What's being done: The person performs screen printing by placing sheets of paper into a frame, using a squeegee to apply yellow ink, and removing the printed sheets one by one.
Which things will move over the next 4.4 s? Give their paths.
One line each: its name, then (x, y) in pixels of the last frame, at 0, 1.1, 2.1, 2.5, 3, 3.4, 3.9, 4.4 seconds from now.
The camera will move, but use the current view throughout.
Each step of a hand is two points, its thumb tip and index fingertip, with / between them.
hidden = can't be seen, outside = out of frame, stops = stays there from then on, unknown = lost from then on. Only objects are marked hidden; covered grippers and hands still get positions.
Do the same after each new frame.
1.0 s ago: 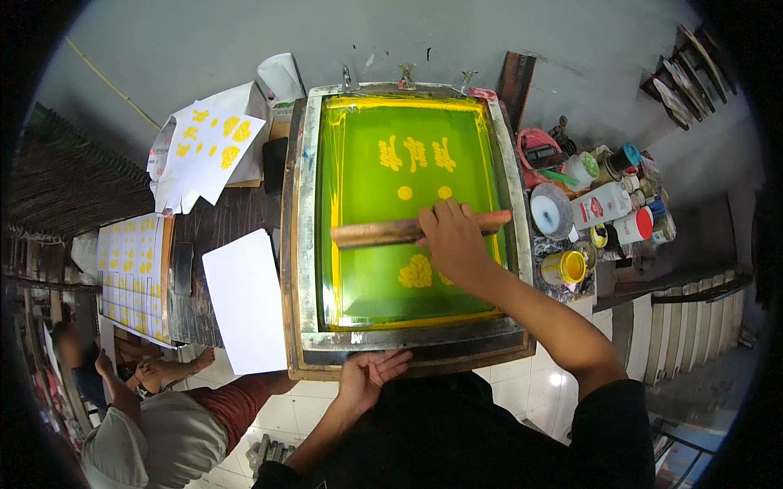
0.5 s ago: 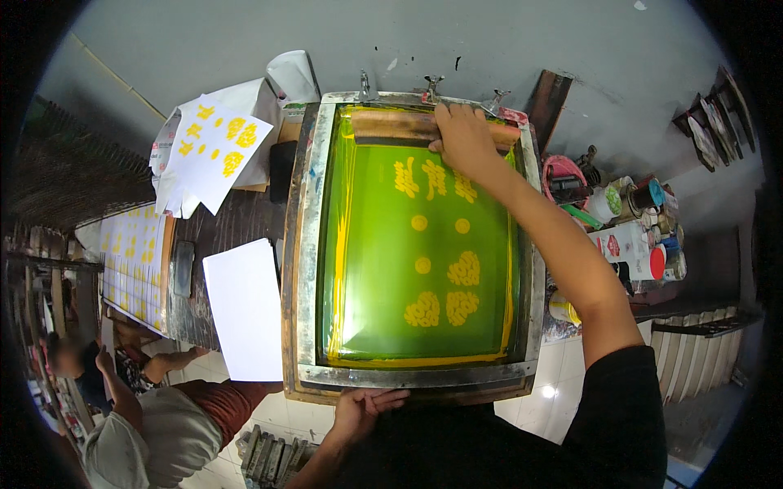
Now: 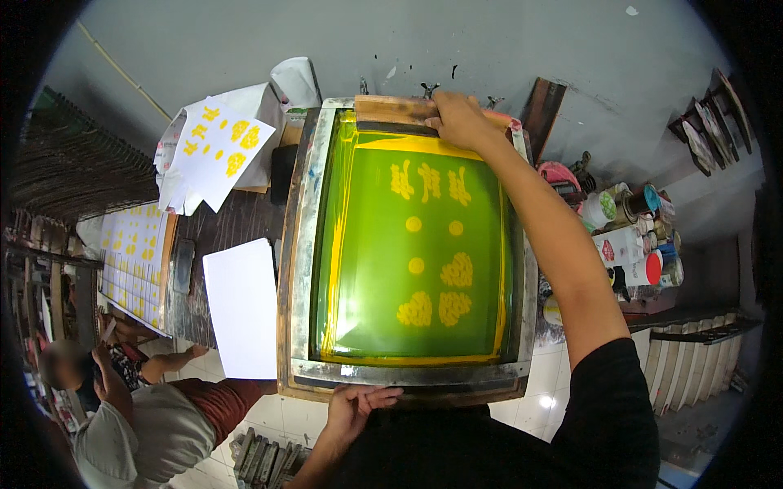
wooden squeegee: (431, 115) (464, 285) hidden hidden hidden hidden hidden (497, 203)
green mesh printing screen with metal frame: (414, 238) (432, 262) hidden hidden (483, 56) (465, 45) (476, 44) (439, 252)
white paper sheet: hidden (429, 351) (198, 355) (181, 380) (181, 380) (181, 380) (181, 380) hidden
white paper sheet: (241, 311) (241, 311) (241, 311) (255, 331) (302, 339) (399, 259) (413, 241) (428, 358)
left hand: (363, 386)/(379, 378) (342, 363)/(373, 335) (234, 340)/(208, 310) (282, 376)/(284, 355) (324, 301)/(296, 268) (458, 225)/(448, 185) (478, 196)/(466, 159) (364, 361)/(383, 319)
right hand: (428, 122)/(438, 107) (514, 304)/(549, 279) unknown

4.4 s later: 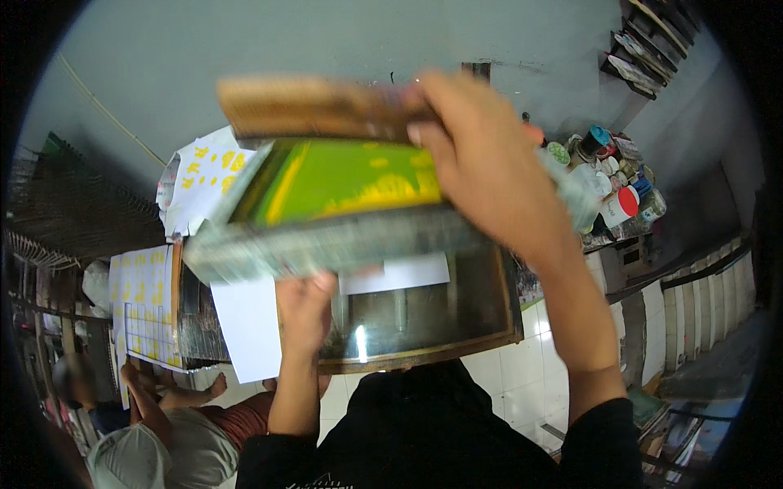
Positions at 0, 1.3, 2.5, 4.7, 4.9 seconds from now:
wooden squeegee: (379, 112) (381, 130) (404, 287) hidden hidden
green mesh printing screen with metal frame: (379, 183) (386, 219) (391, 220) (404, 54) (380, 59)
white paper sheet: (248, 328) (248, 328) (248, 328) (308, 314) (344, 271)
left hand: (333, 272)/(350, 248) (365, 361)/(385, 356) (362, 342)/(377, 335) (322, 283)/(297, 254) (383, 234)/(361, 199)
right hand: (417, 127)/(419, 100) (385, 145)/(384, 124) (405, 300)/(411, 283) outside outside

